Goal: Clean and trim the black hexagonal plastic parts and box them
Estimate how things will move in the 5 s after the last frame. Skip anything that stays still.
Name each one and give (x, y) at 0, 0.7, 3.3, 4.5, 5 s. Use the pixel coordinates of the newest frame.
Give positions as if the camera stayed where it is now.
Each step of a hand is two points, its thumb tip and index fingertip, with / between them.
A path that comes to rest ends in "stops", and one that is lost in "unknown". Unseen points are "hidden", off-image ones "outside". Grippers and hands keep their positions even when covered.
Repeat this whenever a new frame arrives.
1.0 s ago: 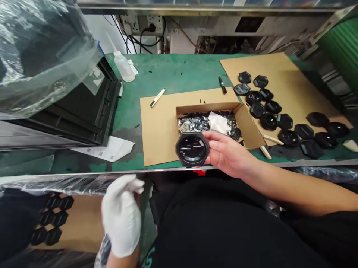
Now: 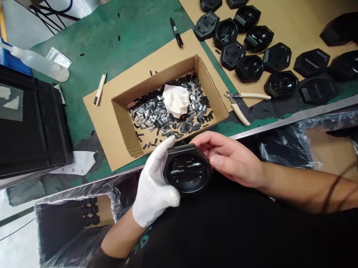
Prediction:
black hexagonal part with round recess: (187, 169) (195, 162) hidden hidden hidden
black hexagonal plastic part: hidden hidden hidden (169, 161) (173, 168)
left hand: (184, 193)/(173, 138) (192, 176)/(183, 136) (282, 104)/(253, 112) (126, 147)/(169, 130) (130, 152)/(167, 132)
right hand: (207, 161)/(191, 148) (209, 164)/(207, 161) unknown

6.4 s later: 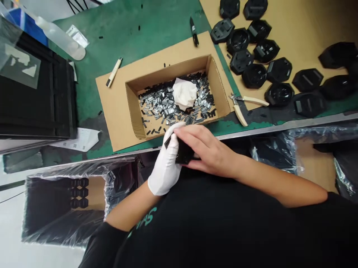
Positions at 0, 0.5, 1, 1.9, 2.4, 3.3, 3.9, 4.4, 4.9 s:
black hexagonal plastic part: (180, 149) (181, 148) (196, 146) (171, 130) (158, 134) (160, 131) (131, 107) (154, 119) (152, 126)
cream-handled cutting pliers: (242, 104) (242, 104) (242, 104) (216, 121) (179, 136) (173, 134) (251, 104) (247, 112) (247, 112)
white wiping cloth: (185, 94) (185, 94) (185, 94) (185, 94) (185, 94) (185, 94) (185, 94) (183, 92) (155, 107)
right hand: (181, 162)/(172, 135) (178, 175)/(172, 142) (211, 129)/(206, 118) (228, 135)/(206, 121) (180, 148)/(178, 125) (173, 140)/(171, 121) (245, 108)/(257, 90) (191, 95)/(192, 100) (162, 127)/(149, 133)

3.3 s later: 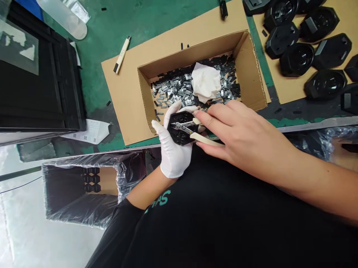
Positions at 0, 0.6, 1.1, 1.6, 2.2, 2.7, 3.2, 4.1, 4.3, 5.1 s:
black hexagonal plastic part: (182, 128) (148, 98) (175, 113) (171, 121) (169, 123) (163, 123) (189, 118) (202, 127) (204, 126) (202, 117)
cream-handled cutting pliers: (195, 130) (289, 96) (283, 104) stops
white wiping cloth: (206, 82) (206, 82) (204, 79) (176, 98) (176, 113) (202, 89) (204, 87) stops
left hand: (146, 118)/(177, 104) (159, 88)/(163, 84) (148, 81)/(184, 95) (151, 90)/(176, 87) (152, 98)/(175, 93) (129, 95)/(162, 102) (185, 106)/(195, 124) (206, 121)/(201, 123) (216, 136)/(200, 122) (193, 118)/(204, 126)
right hand: (197, 137)/(193, 115) (287, 101)/(300, 78) (216, 83)/(215, 89) (185, 123)/(169, 130) (193, 132)/(175, 132) (220, 93)/(222, 92) (193, 123)/(172, 99) (205, 145)/(197, 109) (206, 149)/(199, 112) (215, 136)/(188, 93)

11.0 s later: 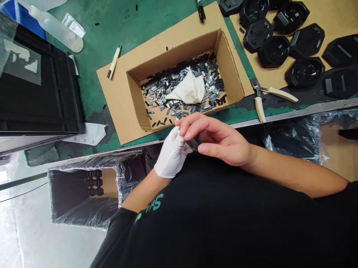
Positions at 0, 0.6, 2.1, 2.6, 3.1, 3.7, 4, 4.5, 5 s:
black hexagonal plastic part: (191, 141) (154, 152) hidden hidden hidden hidden hidden hidden hidden
black hexagonal plastic part: hidden hidden hidden hidden hidden (249, 110) (208, 119) (156, 132) (145, 131)
cream-handled cutting pliers: (265, 96) (265, 96) (265, 96) (265, 96) (265, 96) (257, 100) (292, 90) (192, 125) (183, 128)
left hand: (189, 125)/(186, 128) (157, 158)/(153, 149) unknown
right hand: (202, 158)/(187, 143) (168, 144)/(162, 147) (140, 126)/(152, 129) unknown

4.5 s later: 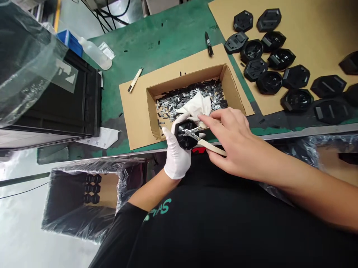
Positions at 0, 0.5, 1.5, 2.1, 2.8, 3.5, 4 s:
black hexagonal plastic part: (186, 134) (178, 133) (166, 117) (157, 122) (152, 119) (167, 127) (187, 122)
cream-handled cutting pliers: (201, 136) (195, 138) hidden hidden (250, 109) stops
white wiping cloth: (195, 105) (195, 105) (195, 105) (199, 94) (173, 121) (192, 119) (192, 119)
left hand: (160, 122)/(188, 114) (158, 127)/(185, 115) (155, 110)/(179, 112) (151, 112)/(181, 117) (133, 117)/(159, 106) (157, 111)/(179, 120) (198, 130)/(192, 140)
right hand: (210, 146)/(198, 120) (204, 145)/(192, 116) unknown

